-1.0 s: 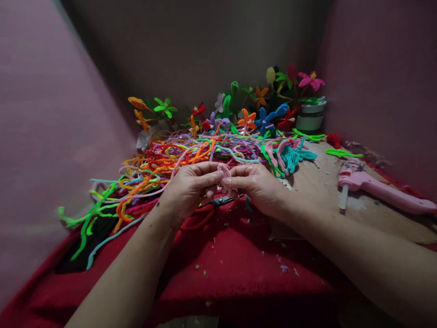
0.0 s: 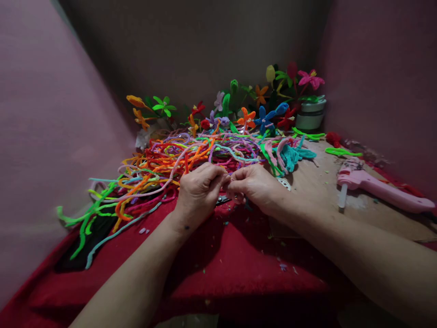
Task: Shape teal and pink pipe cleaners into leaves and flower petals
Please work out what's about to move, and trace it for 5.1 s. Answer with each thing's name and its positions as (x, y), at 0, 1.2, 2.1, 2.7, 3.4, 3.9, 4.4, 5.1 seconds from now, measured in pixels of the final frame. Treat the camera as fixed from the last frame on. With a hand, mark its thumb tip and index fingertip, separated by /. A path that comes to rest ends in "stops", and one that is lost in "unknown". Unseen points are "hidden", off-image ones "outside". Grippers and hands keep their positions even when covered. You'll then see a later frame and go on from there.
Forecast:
pink pipe cleaner petal: (226, 179) (228, 168) (229, 171) (227, 170) (221, 172) (222, 175) (230, 182) (229, 169)
left hand: (227, 177)/(229, 182) (226, 180)/(226, 186) (237, 168)/(232, 172) (231, 166)/(229, 171) (230, 174)/(230, 177) (231, 177)/(226, 180) (229, 178)/(231, 181) (232, 170)/(223, 180)
right hand: (229, 191)/(231, 196) (224, 167)/(234, 179) (227, 168)/(230, 180) (226, 169)/(229, 179) (225, 186)/(228, 192) (221, 188)/(230, 192) (229, 190)/(231, 192) (226, 173)/(230, 181)

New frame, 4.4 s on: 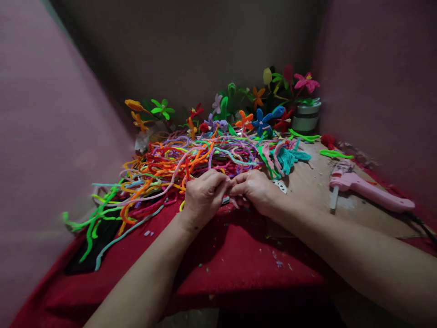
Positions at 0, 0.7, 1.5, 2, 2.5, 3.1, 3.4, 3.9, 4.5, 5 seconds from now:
pink pipe cleaner petal: (230, 187) (229, 175) (226, 180) (226, 184) (229, 183) (233, 174) (237, 169) (243, 168) (234, 175) (223, 181)
left hand: (229, 183)/(231, 186) (232, 176)/(223, 185) (228, 179)/(227, 178) (228, 185)/(230, 181) (230, 181)/(232, 182) (221, 169)/(223, 177) (240, 183)/(237, 188) (243, 185)/(239, 196) (228, 175)/(227, 177) (228, 175)/(226, 176)
right hand: (229, 195)/(232, 196) (227, 179)/(231, 186) (224, 180)/(228, 188) (224, 193)/(233, 195) (230, 192)/(234, 195) (227, 177)/(230, 181) (229, 173)/(232, 176) (233, 171)/(237, 178) (228, 177)/(236, 186) (221, 191)/(227, 194)

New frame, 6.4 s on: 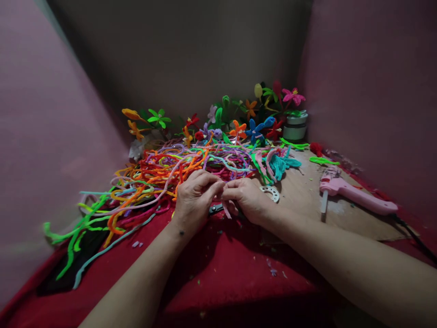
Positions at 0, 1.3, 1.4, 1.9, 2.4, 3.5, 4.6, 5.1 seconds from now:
pink pipe cleaner petal: (224, 192) (226, 186) (226, 186) (225, 189) (220, 188) (211, 185) (217, 186) (219, 188)
left hand: (221, 183)/(223, 187) (227, 185)/(224, 191) (227, 186)/(223, 192) (227, 187)/(221, 194) (223, 188)/(220, 194) (214, 182)/(210, 184) (220, 186)/(217, 187) (221, 187)/(219, 188)
right hand: (220, 198)/(228, 204) (223, 179)/(224, 181) (223, 181)/(222, 180) (222, 180)/(223, 186) (219, 183)/(219, 188) (210, 183)/(214, 188) (216, 185)/(223, 193) (218, 186)/(223, 192)

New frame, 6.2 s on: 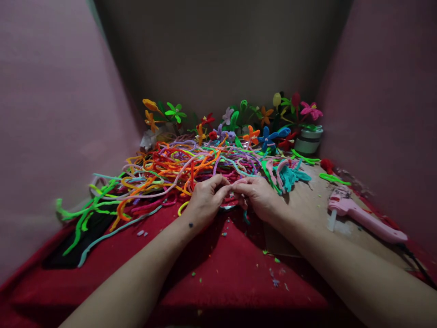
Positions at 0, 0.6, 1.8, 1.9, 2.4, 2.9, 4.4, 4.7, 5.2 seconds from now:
right hand: (231, 188)/(235, 195) (231, 188)/(233, 196) (236, 176)/(235, 186) (236, 176)/(236, 185) (233, 182)/(233, 184) (231, 185)/(233, 188) (232, 184)/(237, 190) (234, 182)/(239, 190) (234, 179)/(234, 181)

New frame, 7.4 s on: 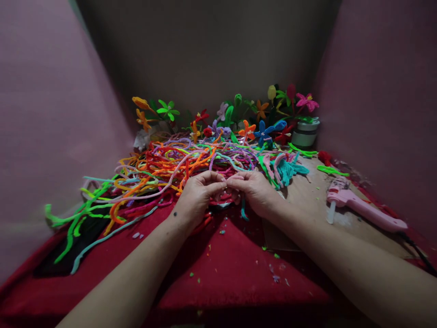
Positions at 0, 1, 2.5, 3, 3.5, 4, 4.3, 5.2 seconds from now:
pink pipe cleaner petal: (227, 185) (225, 184) (226, 184) (228, 184) (231, 182) (214, 157) (268, 143) (275, 164)
long pink pipe cleaner: (168, 184) (168, 184) (168, 184) (168, 184) (168, 184) hidden hidden (158, 166)
left hand: (229, 185)/(226, 184) (228, 179)/(228, 183) (226, 187)/(227, 193) (231, 185)/(227, 196) (230, 190)/(232, 194) (222, 167)/(219, 172) (276, 156)/(268, 159) (163, 166)/(162, 166)
right hand: (226, 183)/(229, 190) (229, 180)/(229, 186) (228, 183)/(226, 186) (230, 183)/(232, 189) (230, 181)/(232, 187) (218, 210)/(229, 220) (218, 233)/(220, 236) (221, 193)/(237, 207)

